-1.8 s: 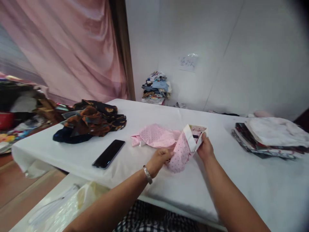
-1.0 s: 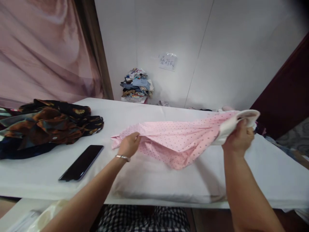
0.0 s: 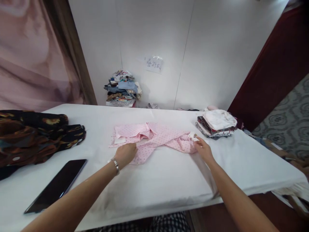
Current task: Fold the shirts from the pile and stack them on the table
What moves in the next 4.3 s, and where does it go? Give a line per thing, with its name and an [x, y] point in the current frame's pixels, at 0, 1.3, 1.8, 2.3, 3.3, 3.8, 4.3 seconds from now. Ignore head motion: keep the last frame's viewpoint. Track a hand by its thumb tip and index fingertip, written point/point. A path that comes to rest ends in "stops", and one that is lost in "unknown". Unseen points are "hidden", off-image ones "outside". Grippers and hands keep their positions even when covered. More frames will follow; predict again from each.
pink polka-dot shirt: [157, 138] [160, 138] [157, 136] [157, 143] [162, 153] [155, 160] [153, 153]
right hand: [194, 142]/[196, 138] [200, 143]/[197, 140] [171, 153]/[165, 153] [181, 173]/[176, 175] [205, 138]/[204, 141] [190, 131]/[190, 133] [184, 117]/[186, 118]

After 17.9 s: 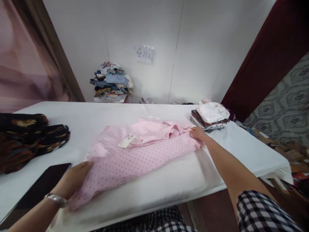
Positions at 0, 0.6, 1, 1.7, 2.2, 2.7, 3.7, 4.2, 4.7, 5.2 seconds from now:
pink polka-dot shirt: [138, 153] [137, 152] [141, 151] [137, 145] [140, 148] [144, 152] [135, 146] [133, 148] [142, 150] [147, 151]
right hand: [190, 130]/[192, 132] [190, 131]/[187, 130] [179, 146]/[177, 147] [186, 133]/[184, 131] [190, 131]/[194, 128] [192, 131]/[193, 129] [200, 134]/[198, 135] [196, 138]/[193, 135] unknown

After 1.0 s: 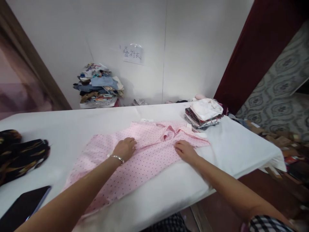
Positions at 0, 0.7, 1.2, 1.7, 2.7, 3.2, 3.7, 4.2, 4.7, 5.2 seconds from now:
pink polka-dot shirt: [135, 160] [129, 154] [134, 157] [138, 160] [129, 154] [127, 157] [136, 158] [142, 158] [137, 162] [135, 159]
left hand: [135, 148]/[136, 147] [112, 108]/[118, 108] [124, 174]/[131, 161] [104, 169]/[106, 177] unknown
right hand: [176, 149]/[173, 150] [182, 134]/[180, 132] [186, 132]/[189, 127] [188, 131]/[188, 129] [197, 134]/[194, 134] [192, 138]/[189, 136] unknown

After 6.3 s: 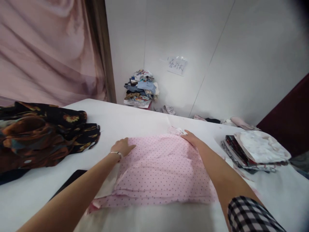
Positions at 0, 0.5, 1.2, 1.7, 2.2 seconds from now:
pink polka-dot shirt: [162, 171] [162, 170] [165, 170] [170, 168] [171, 168]
left hand: [134, 145]/[128, 141] [139, 136]/[138, 132] [160, 140]/[152, 126] [168, 113]/[168, 112] [172, 96]/[173, 96]
right hand: [181, 135]/[183, 130] [181, 132]/[181, 128] [173, 136]/[170, 124] unknown

